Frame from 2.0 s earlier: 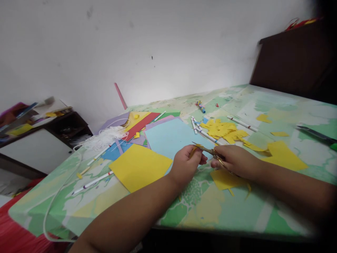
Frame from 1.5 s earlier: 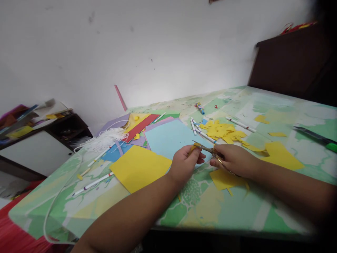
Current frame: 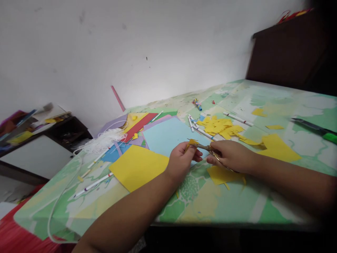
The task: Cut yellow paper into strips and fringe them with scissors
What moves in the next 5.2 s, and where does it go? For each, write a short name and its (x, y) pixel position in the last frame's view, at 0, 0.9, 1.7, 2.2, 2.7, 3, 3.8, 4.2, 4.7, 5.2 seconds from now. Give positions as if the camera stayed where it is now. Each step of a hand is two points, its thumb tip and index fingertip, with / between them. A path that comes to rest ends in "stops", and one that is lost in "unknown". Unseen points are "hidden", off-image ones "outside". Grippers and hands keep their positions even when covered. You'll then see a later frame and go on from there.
left hand: (196, 144)/(198, 148) (199, 147)/(200, 152) (198, 146)/(199, 153) (198, 148)/(199, 153) stops

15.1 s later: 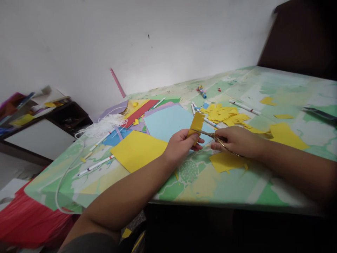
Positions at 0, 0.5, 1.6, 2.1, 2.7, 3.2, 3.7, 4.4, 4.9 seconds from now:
yellow paper strip: (196, 124) (197, 124) (199, 122) (198, 123) (201, 123) (200, 121) (197, 120) (203, 120) (202, 119)

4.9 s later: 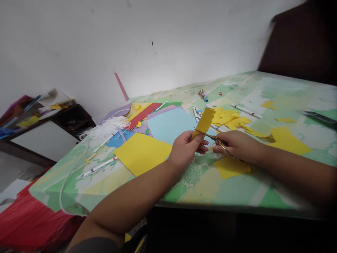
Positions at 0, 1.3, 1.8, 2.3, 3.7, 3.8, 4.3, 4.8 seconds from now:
yellow paper strip: (204, 122) (206, 123) (205, 121) (206, 122) (198, 122) (198, 118) (206, 120) (207, 119)

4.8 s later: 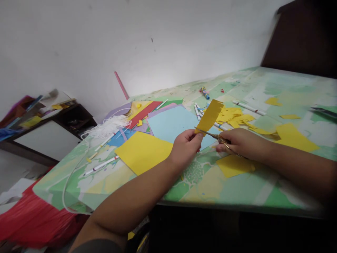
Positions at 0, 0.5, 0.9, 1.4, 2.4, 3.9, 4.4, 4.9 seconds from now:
gold-handled scissors: (219, 137) (217, 138) (217, 138) (217, 137) (217, 137) (225, 140) (252, 98) (292, 104)
yellow paper strip: (210, 117) (210, 117) (204, 114) (210, 116) (205, 116) (209, 125) (225, 134) (256, 135)
left hand: (204, 133)/(203, 141) (205, 133)/(204, 140) (201, 131)/(202, 136) (203, 133)/(203, 138) (203, 134)/(204, 139) (194, 138)/(200, 139) (208, 136)/(210, 141) (252, 136)/(235, 131)
right hand: (213, 147)/(224, 148) (214, 149)/(221, 147) (213, 149)/(222, 148) (213, 149)/(224, 148) (212, 149)/(225, 148) (228, 153)/(233, 148) (240, 105)/(231, 117) (258, 125)/(263, 130)

